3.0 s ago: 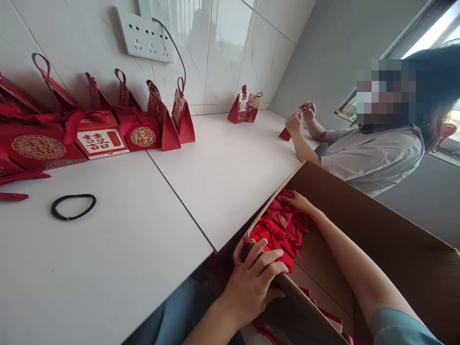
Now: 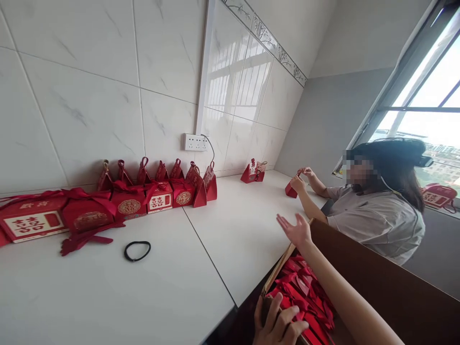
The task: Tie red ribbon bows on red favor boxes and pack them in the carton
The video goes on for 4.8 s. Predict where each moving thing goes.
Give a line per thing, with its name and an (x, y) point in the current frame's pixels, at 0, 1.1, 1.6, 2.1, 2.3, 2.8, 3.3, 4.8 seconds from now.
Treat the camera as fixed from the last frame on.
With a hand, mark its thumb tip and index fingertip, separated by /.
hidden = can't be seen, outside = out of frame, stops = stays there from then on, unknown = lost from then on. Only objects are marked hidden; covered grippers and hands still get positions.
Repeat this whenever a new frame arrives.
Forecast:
red favor box with ribbon bow: hidden outside outside (49, 282) (111, 301) (159, 323) (159, 323) outside

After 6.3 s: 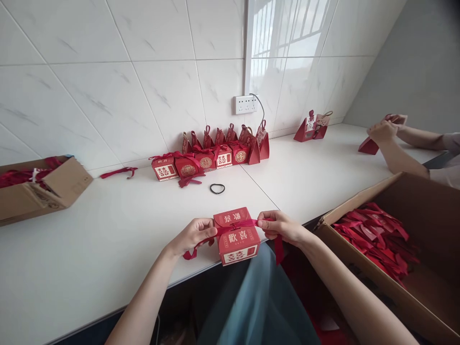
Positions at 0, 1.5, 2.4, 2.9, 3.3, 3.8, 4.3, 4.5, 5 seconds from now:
red favor box with ribbon bow: (236, 236) (256, 228) (254, 226) (253, 226) (253, 227) (252, 228) (251, 227) (251, 227) (255, 229)
left hand: (219, 229)/(211, 237) (247, 216)/(250, 209) (250, 200)/(247, 204) (237, 217)/(243, 210) (232, 208)/(241, 212) (252, 200)/(247, 206) (254, 196)/(251, 197) (255, 197)/(249, 198) (249, 210)/(253, 209)
right hand: (256, 222)/(263, 227) (258, 201)/(249, 206) (254, 208)/(250, 208) (254, 208)/(247, 207) (252, 206)/(244, 205) (253, 207)/(244, 208) (252, 209)/(245, 212) (252, 209)/(245, 214) (257, 207)/(254, 206)

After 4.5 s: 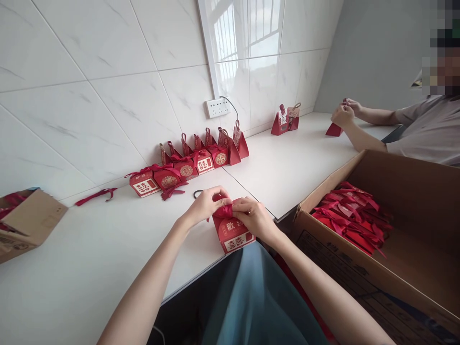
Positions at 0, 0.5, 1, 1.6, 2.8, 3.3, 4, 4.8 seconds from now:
red favor box with ribbon bow: (234, 229) (236, 230) (239, 228) (241, 230) (225, 231) stops
left hand: (232, 199)/(227, 201) (228, 213)/(232, 211) (233, 211)/(237, 210) (235, 205)/(242, 212) (212, 213)/(219, 222) (212, 224)/(214, 227) stops
right hand: (231, 211)/(225, 217) (235, 208)/(233, 208) (239, 206)/(235, 209) (245, 212)/(243, 211) (233, 215)/(230, 221) (233, 219)/(229, 220) (227, 217)/(233, 221) (233, 218)/(231, 219)

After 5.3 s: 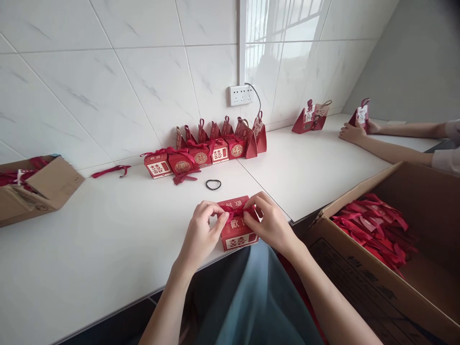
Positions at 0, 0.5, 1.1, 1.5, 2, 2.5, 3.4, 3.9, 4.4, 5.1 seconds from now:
red favor box with ribbon bow: (238, 223) (237, 225) (239, 224) (241, 225) (237, 227) (237, 227) (239, 227) (239, 229) (239, 228) (215, 211)
left hand: (225, 212)/(224, 218) (228, 207)/(227, 212) (228, 211)/(227, 213) (229, 213)/(230, 214) (223, 215)/(224, 215) (225, 213)/(224, 217) (224, 216)/(223, 220) (229, 218)/(228, 224) (233, 235)/(228, 214) (211, 211)/(203, 198)
right hand: (248, 213)/(246, 213) (248, 213)/(242, 207) (252, 214)/(244, 210) (251, 217)/(242, 213) (248, 212)/(243, 213) (246, 211)/(258, 225) (251, 204)/(257, 218) (250, 208)/(255, 220) (253, 208)/(257, 213) (259, 208)/(259, 217)

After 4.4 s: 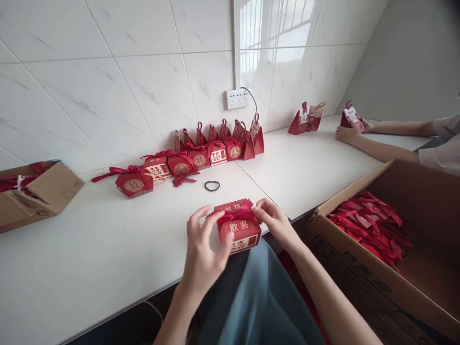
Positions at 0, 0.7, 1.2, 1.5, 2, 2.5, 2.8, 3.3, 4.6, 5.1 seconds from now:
red favor box with ribbon bow: (238, 226) (214, 211) (233, 225) (233, 224) (235, 232) (232, 221) (231, 220) (234, 220) (235, 227) (236, 227)
left hand: (232, 233)/(227, 213) (210, 211)/(203, 198) (217, 217)/(220, 218) (219, 215)/(219, 219) (229, 257)/(220, 276) (227, 239)/(227, 254) (230, 252)/(231, 265) (234, 204)/(236, 206) (217, 203)/(211, 215) (220, 209)/(211, 225)
right hand: (251, 206)/(255, 212) (257, 206)/(257, 215) (246, 210)/(257, 224) (246, 209)/(254, 219) (245, 207)/(252, 218) (252, 202)/(254, 212) (235, 238)/(231, 223) (248, 245)/(242, 247) (258, 198)/(267, 217) (249, 203)/(259, 220)

